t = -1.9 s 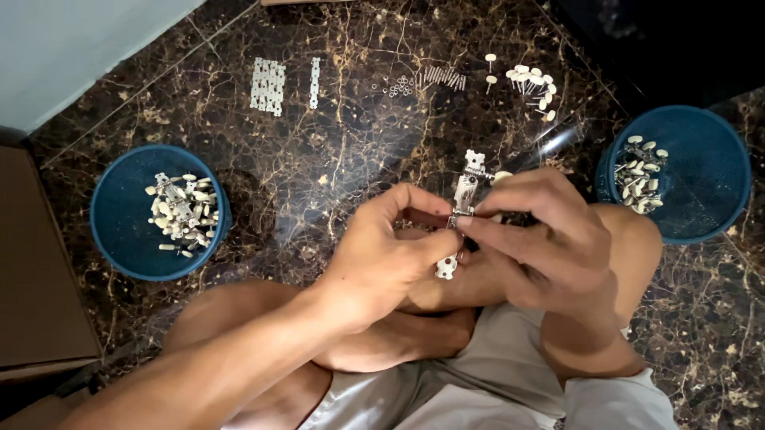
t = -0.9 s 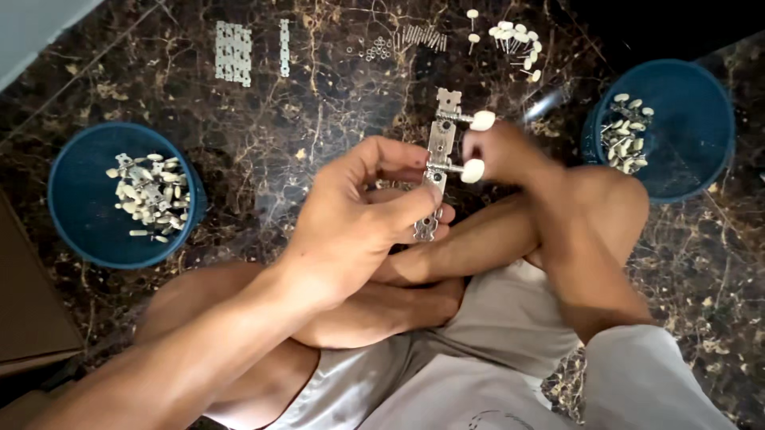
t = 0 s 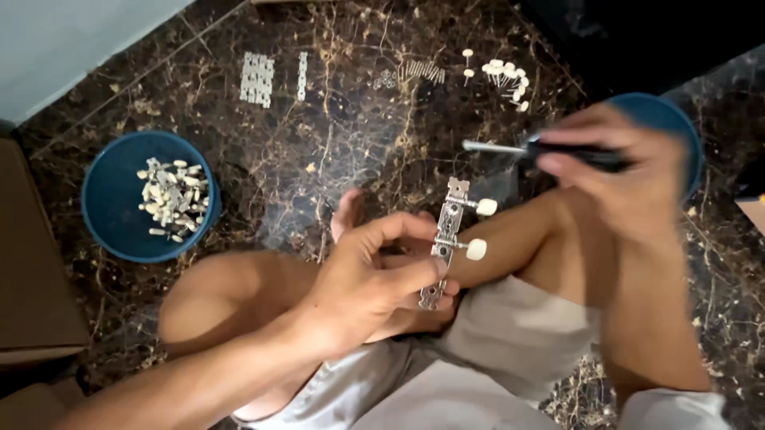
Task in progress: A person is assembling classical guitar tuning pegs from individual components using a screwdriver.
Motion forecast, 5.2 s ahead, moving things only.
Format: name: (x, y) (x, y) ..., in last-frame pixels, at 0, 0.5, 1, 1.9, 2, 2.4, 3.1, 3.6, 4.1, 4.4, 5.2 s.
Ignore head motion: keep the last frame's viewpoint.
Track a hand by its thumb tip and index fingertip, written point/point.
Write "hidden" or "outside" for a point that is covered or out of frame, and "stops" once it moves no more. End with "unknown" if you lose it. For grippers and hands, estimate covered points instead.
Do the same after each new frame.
metal tuner plate with cream keys: (443, 245) (458, 226) (448, 221) (441, 213) (441, 209) (435, 206) (432, 202) (378, 147) (374, 157) (374, 153) (378, 152)
black-handled screwdriver: (552, 152) (608, 236) (573, 232) (510, 195) (505, 219) (497, 219) (491, 228) (478, 214) (473, 218) (462, 218) (462, 208)
left hand: (447, 272)/(441, 244) (459, 254)/(447, 232) (451, 243)/(440, 224) (444, 227)/(438, 214) (445, 230)/(437, 215) (441, 229)/(431, 211) (435, 221)/(426, 211) (380, 184)/(364, 163) (364, 178)/(352, 162) (361, 176)/(351, 154) (363, 175)/(354, 152)
right hand: (543, 165)/(549, 140) (622, 277)/(571, 197) (536, 247)/(508, 206) (566, 227)/(566, 177) (563, 235)/(565, 191) (547, 263)/(553, 244) (502, 284)/(537, 246) (505, 240)/(474, 199) (458, 241)/(489, 202) (465, 271)/(474, 198) (452, 239)/(456, 191)

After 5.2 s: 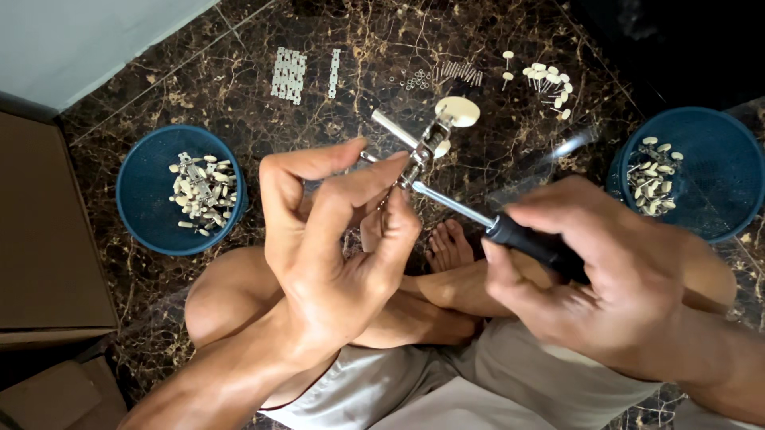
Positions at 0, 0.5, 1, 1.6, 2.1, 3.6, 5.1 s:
metal tuner plate with cream keys: (417, 164) (416, 161) (419, 161) (421, 164) (406, 144) (435, 139) (456, 153)
black-handled screwdriver: (504, 229) (504, 226) (507, 224) (508, 229) (488, 198) (435, 178) (514, 211)
left hand: (399, 188)/(391, 163) (398, 188)/(393, 166) (401, 187)/(396, 168) (404, 188)/(400, 165) (382, 174)/(402, 139) (404, 207)/(416, 150) (412, 232)/(434, 171)
right hand: (490, 260)/(500, 210) (492, 267)/(499, 207) (492, 266)/(496, 205) (475, 263)/(517, 210) (438, 306)/(453, 193) (502, 229)/(465, 182) (509, 222)/(467, 197)

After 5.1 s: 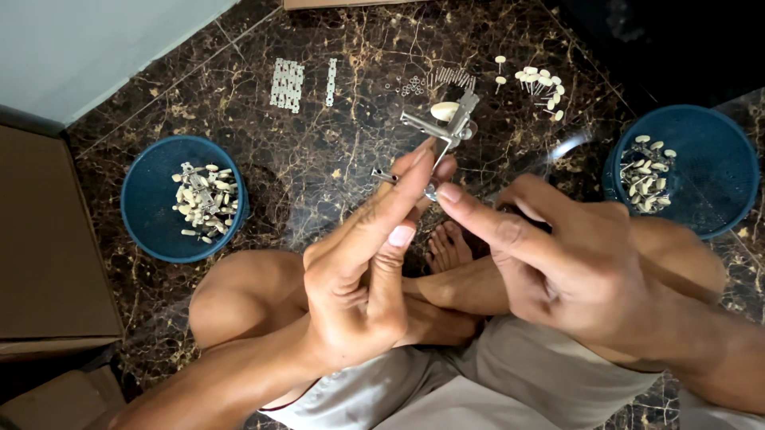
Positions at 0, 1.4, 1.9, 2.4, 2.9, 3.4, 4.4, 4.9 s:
metal tuner plate with cream keys: (442, 153) (454, 183) (460, 201) (465, 204) (462, 203) (460, 202) (403, 166) (360, 166)
black-handled screwdriver: (502, 208) (544, 201) (534, 256) (570, 253) (579, 222) (578, 195) (608, 60) (476, 152)
left hand: (403, 229)/(423, 170) (438, 215)/(452, 184) (448, 238)/(448, 199) (446, 238)/(451, 207) (444, 237)/(450, 206) (441, 234)/(447, 201) (394, 206)/(395, 170) (368, 206)/(352, 174)
right hand: (499, 219)/(457, 195) (484, 214)/(488, 181) (510, 233)/(505, 198) (503, 225)/(498, 205) (502, 226)/(493, 234) (515, 205)/(484, 222) (561, 83)/(559, 95) (478, 165)/(467, 154)

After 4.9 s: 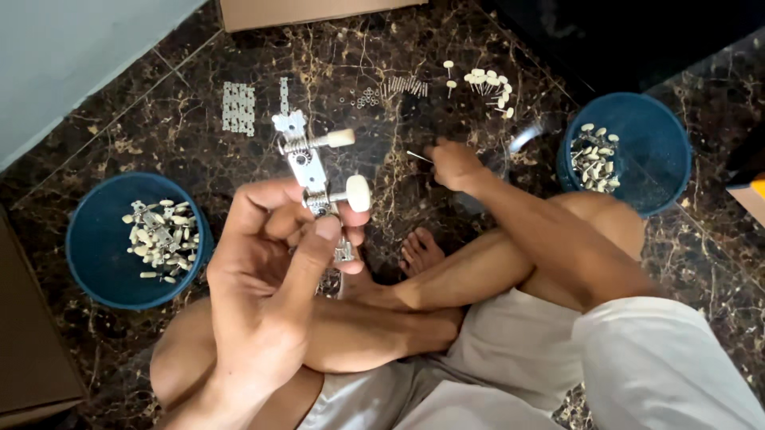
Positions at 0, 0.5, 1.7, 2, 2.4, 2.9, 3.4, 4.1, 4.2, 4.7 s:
metal tuner plate with cream keys: (316, 189) (319, 164) (402, 187) (400, 186) (411, 179) (415, 184) (408, 184) (327, 159) (317, 155) (319, 146)
cream tuning key with worm shaft: (451, 85) hidden (431, 243) (424, 240) (419, 229) (429, 241) (430, 233) (383, 209) (377, 204) (375, 183)
left hand: (328, 229)/(308, 198) (353, 232)/(315, 172) (414, 272)/(399, 192) (406, 266)/(395, 194) (403, 250)/(398, 199) (416, 282)/(413, 228) (414, 267)/(407, 214) (366, 241)/(326, 193) (356, 233)/(294, 156) (355, 215)/(317, 158)
right hand: (440, 166)/(428, 155) (462, 113)/(446, 79) (436, 260)/(438, 239) (428, 246)/(428, 218) (426, 233)/(420, 216) (438, 251)/(435, 227) (428, 245)/(438, 221) (470, 71)/(467, 82) (450, 76)/(449, 72) (406, 105)/(392, 93)

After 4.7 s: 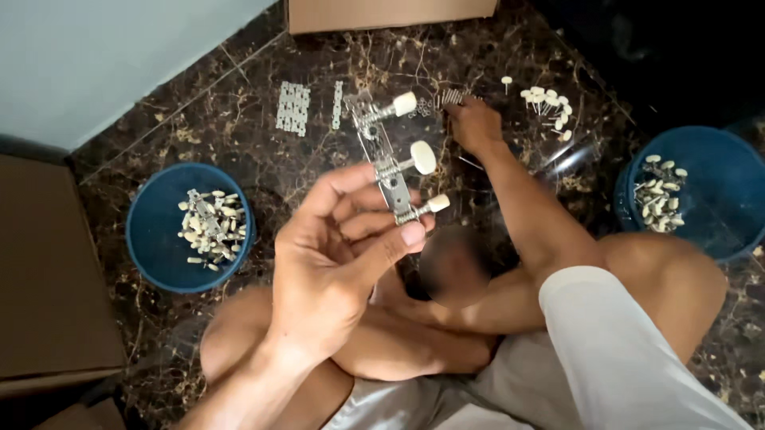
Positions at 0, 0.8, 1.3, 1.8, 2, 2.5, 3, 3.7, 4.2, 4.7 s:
metal tuner plate with cream keys: (386, 167) (443, 213) (528, 320) (485, 298) (462, 269) (465, 263) (471, 250) (441, 230) (413, 256) (408, 272)
cream tuning key with worm shaft: (433, 205) (496, 261) (580, 383) (527, 342) (502, 302) (507, 303) (510, 288) (474, 253) (441, 280) (438, 296)
left hand: (414, 239)/(382, 179) (461, 297)/(449, 219) (535, 421)/(529, 322) (493, 377)/(483, 299) (469, 343)/(462, 268) (475, 336)/(460, 264) (480, 319)/(466, 251) (458, 277)/(436, 228) (426, 297)/(409, 259) (422, 314)/(407, 272)
right hand: (456, 117)/(443, 105) (502, 277)/(498, 252) (542, 345)/(526, 325) (503, 322)/(509, 309) (491, 306)/(503, 298) (482, 307)/(496, 310) (491, 294)/(489, 294) (469, 267)/(471, 268) (443, 143)/(438, 135) (429, 119)/(429, 120)

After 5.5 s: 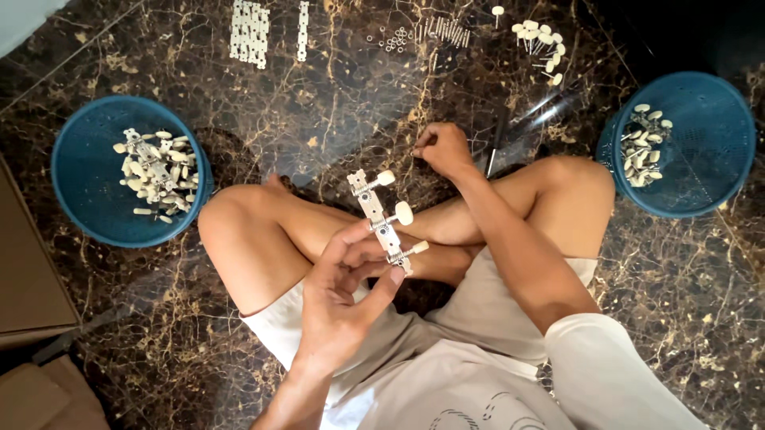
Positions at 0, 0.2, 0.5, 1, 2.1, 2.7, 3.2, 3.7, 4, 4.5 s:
metal tuner plate with cream keys: (380, 223) (376, 223) (370, 226) (390, 226) (434, 329) (452, 344) (440, 271) (423, 243) (417, 240) (442, 220)
cream tuning key with worm shaft: (416, 248) (413, 248) (407, 252) (430, 253) (487, 363) (505, 377) (491, 303) (474, 273) (470, 270) (495, 249)
small metal gear: hidden hidden hidden hidden (467, 405) (487, 411) (469, 325) (454, 296) (450, 296) (476, 272)
blue plastic basket of tuning keys: (678, 145) (678, 145) (678, 145) (678, 145) (678, 145) (678, 145) (678, 145) (692, 142) (704, 142) (712, 132)
left hand: (398, 274)/(373, 228) (395, 273)/(373, 225) (388, 280)/(366, 233) (410, 286)/(382, 231) (453, 393)/(433, 338) (471, 413)/(446, 357) (448, 338)/(431, 280) (440, 308)/(414, 248) (436, 308)/(407, 247) (456, 288)/(433, 224)
right hand: (414, 152)/(417, 147) (415, 158)/(412, 143) (413, 154)/(415, 148) (466, 264)/(469, 256) (471, 403)/(486, 413) (493, 415)/(503, 414) (479, 346)/(496, 333) (574, 164)/(579, 132) (615, 161)/(609, 129) (510, 288)/(491, 273)

